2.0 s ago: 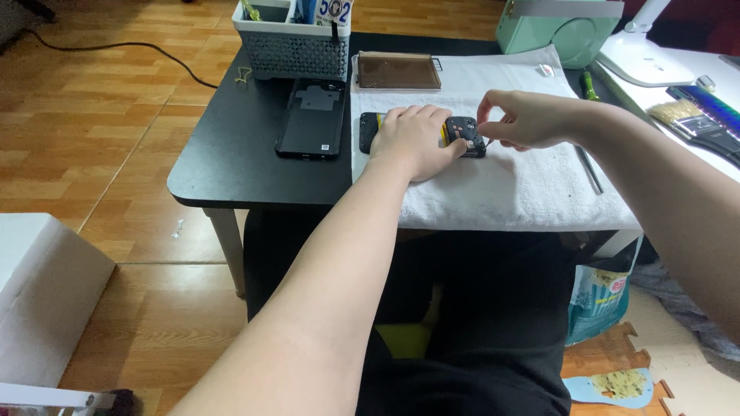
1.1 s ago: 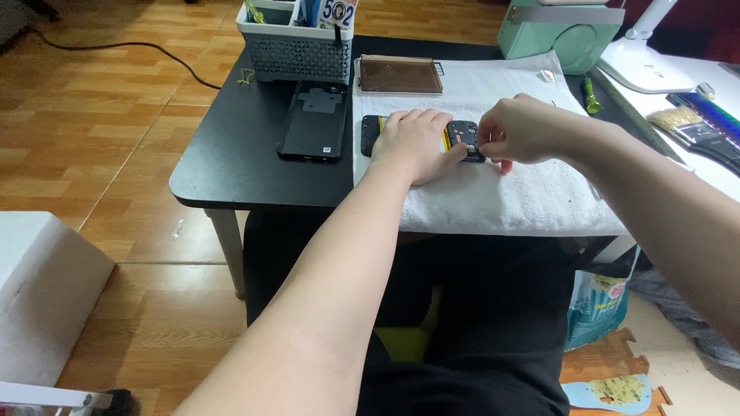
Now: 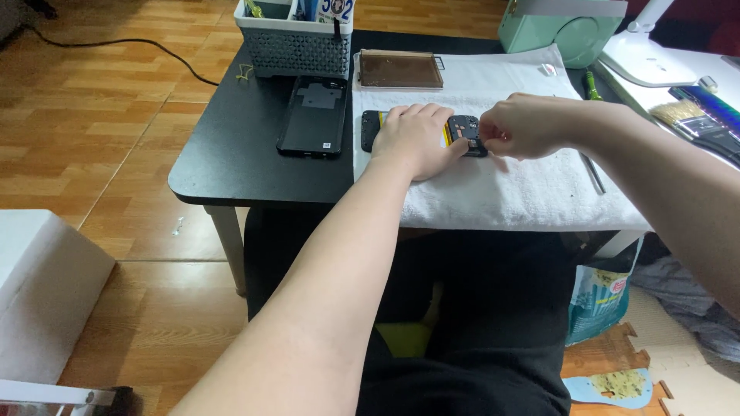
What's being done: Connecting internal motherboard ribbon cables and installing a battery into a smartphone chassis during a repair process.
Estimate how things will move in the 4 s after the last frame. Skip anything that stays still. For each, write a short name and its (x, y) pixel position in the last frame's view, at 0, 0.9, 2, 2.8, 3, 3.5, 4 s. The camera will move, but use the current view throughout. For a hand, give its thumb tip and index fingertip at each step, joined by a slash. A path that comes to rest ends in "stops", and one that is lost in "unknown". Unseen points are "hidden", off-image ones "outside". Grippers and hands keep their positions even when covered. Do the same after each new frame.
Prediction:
opened smartphone chassis with battery: (424, 133) (424, 133) (424, 133) (424, 133) (424, 133) (429, 132) (446, 136)
black perforated motherboard cover plate: (466, 134) (466, 134) (466, 134) (466, 134) (466, 134) (471, 133) (488, 137)
narrow black speaker cover: (369, 131) (369, 131) (369, 131) hidden hidden hidden (394, 134)
small thin metal pry tool: hidden hidden (511, 120) (502, 105) (500, 105) (497, 116) (515, 108)
left hand: (479, 135)/(452, 113) (455, 123)/(453, 126) (365, 71)/(362, 67) (385, 105)/(394, 90) (374, 65)/(388, 67) (359, 62)/(375, 54) (374, 65)/(384, 55)
right hand: (490, 144)/(494, 152) (464, 122)/(462, 127) (504, 114)/(506, 104) (508, 108)/(501, 100) (507, 101)/(503, 99) (513, 90)/(501, 112) (541, 86)/(522, 101)

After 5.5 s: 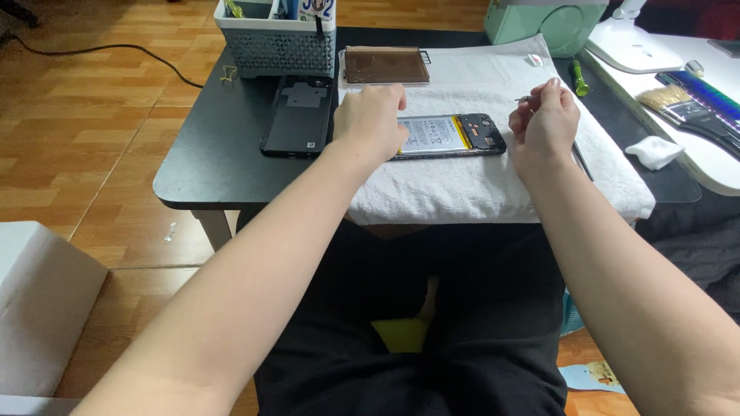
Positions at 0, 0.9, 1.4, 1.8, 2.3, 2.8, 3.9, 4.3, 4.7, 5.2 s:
black perforated motherboard cover plate: (483, 133) (481, 133) (483, 133) (481, 134) (468, 128) (468, 128) (468, 128) hidden hidden hidden
small thin metal pry tool: (524, 99) (518, 101) (516, 101) (502, 107) (481, 110) (479, 110) hidden hidden hidden hidden
left hand: (392, 125)/(400, 111) (377, 167)/(388, 97) (380, 155)/(398, 96) (393, 149)/(395, 108) (392, 155)/(391, 129) (393, 156)/(394, 123) (388, 134)/(391, 121) (356, 119)/(370, 114) (360, 121)/(379, 115) (392, 157)/(379, 125)
right hand: (558, 82)/(536, 90) (548, 83)/(528, 91) (545, 80)/(525, 91) (526, 81)/(509, 94) (498, 82)/(487, 103) (495, 83)/(480, 104) stops

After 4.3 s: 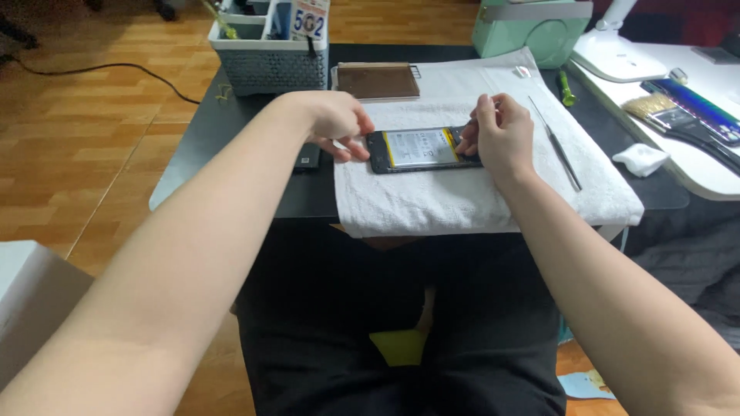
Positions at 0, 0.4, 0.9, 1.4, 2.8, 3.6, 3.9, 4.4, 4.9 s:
left hand: (351, 132)/(365, 127) (355, 134)/(374, 127) (388, 169)/(374, 137) (385, 166)/(370, 137) (385, 158)/(381, 130) (393, 161)/(385, 126) (393, 164)/(383, 129) (381, 160)/(386, 150) (369, 142)/(378, 127)

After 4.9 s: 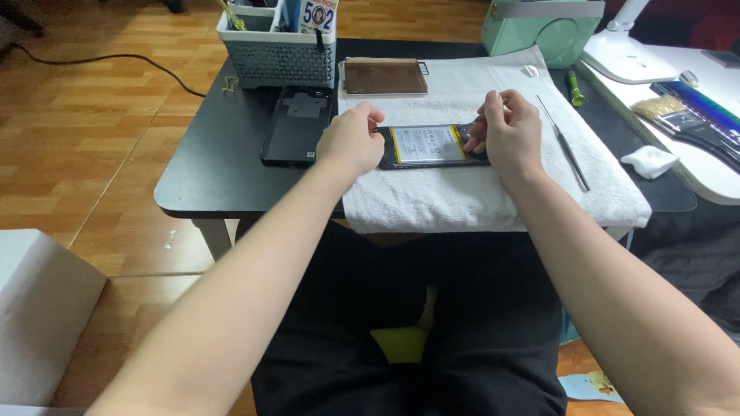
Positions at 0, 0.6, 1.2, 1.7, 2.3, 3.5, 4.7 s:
black perforated motherboard cover plate: hidden (468, 138) hidden hidden (484, 143) (478, 141) (497, 129)
small thin metal pry tool: (478, 119) (472, 120) (466, 111) (403, 155) (399, 158) hidden hidden
left hand: (374, 138)/(383, 124) (359, 140)/(369, 112) (361, 152)/(383, 128) (366, 147)/(383, 125) (374, 140)/(383, 127) (413, 155)/(393, 127) (413, 169)/(390, 127)
right hand: (493, 94)/(477, 113) (489, 97)/(475, 112) (477, 101)/(471, 105) (405, 142)/(406, 157) (404, 147)/(405, 156) (472, 143)/(482, 126) (493, 134)/(494, 116)

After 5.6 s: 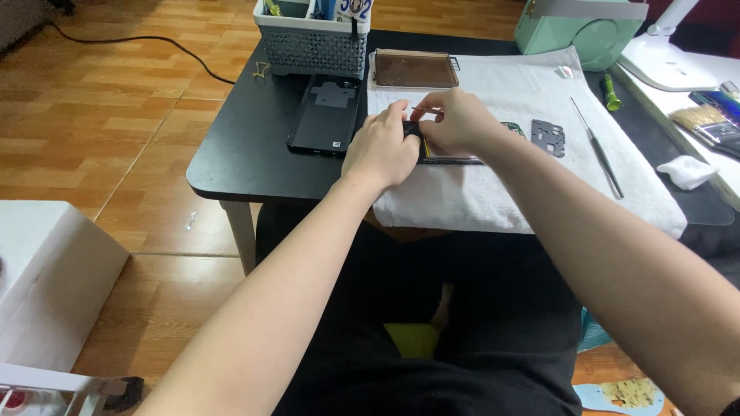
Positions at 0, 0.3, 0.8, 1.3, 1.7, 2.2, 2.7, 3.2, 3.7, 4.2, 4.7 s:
left hand: (415, 138)/(405, 105) (407, 141)/(406, 105) (435, 157)/(405, 102) (440, 165)/(403, 100) (440, 167)/(400, 101) (441, 166)/(407, 101) (442, 167)/(400, 103) (441, 167)/(401, 103) (441, 166)/(399, 100) (445, 166)/(402, 100) (438, 165)/(404, 93)
right hand: (422, 127)/(413, 118) (408, 132)/(403, 117) (408, 127)/(396, 119) (404, 124)/(402, 120) (405, 133)/(400, 119) (406, 122)/(404, 117) (401, 133)/(398, 122) (398, 131)/(404, 125) (403, 113)/(405, 115) (401, 116)/(398, 116) (397, 123)/(403, 113)

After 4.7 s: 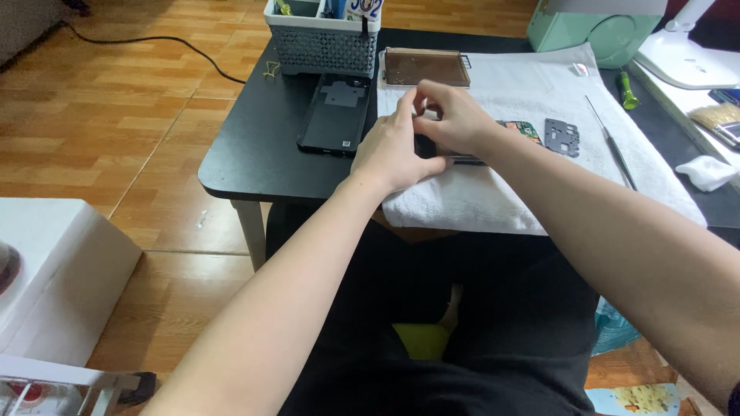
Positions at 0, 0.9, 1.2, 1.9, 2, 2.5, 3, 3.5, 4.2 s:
opened smartphone chassis with battery: (480, 143) (483, 130) (485, 128) (484, 129) (482, 130) (481, 131) (479, 140) (472, 116) (472, 116)
black perforated motherboard cover plate: (562, 138) (562, 138) (562, 138) (562, 138) (562, 138) (562, 138) (562, 138) (562, 138) (527, 100)
narrow black speaker cover: (424, 143) (427, 126) (428, 125) (427, 125) (421, 126) (458, 109) (535, 105) (433, 113) (447, 49)
left hand: (448, 166)/(414, 93) (446, 157)/(430, 64) (446, 158)/(427, 84) (442, 163)/(429, 90) (440, 162)/(423, 89) (446, 158)/(423, 94) (447, 132)/(431, 95) (439, 97)/(411, 123) (457, 32)/(443, 34)
right hand: (406, 123)/(413, 113) (446, 138)/(439, 113) (460, 129)/(442, 123) (458, 122)/(438, 132) (446, 125)/(427, 136) (462, 116)/(465, 116) (542, 108)/(541, 118) (458, 130)/(461, 140) (529, 109)/(543, 90)

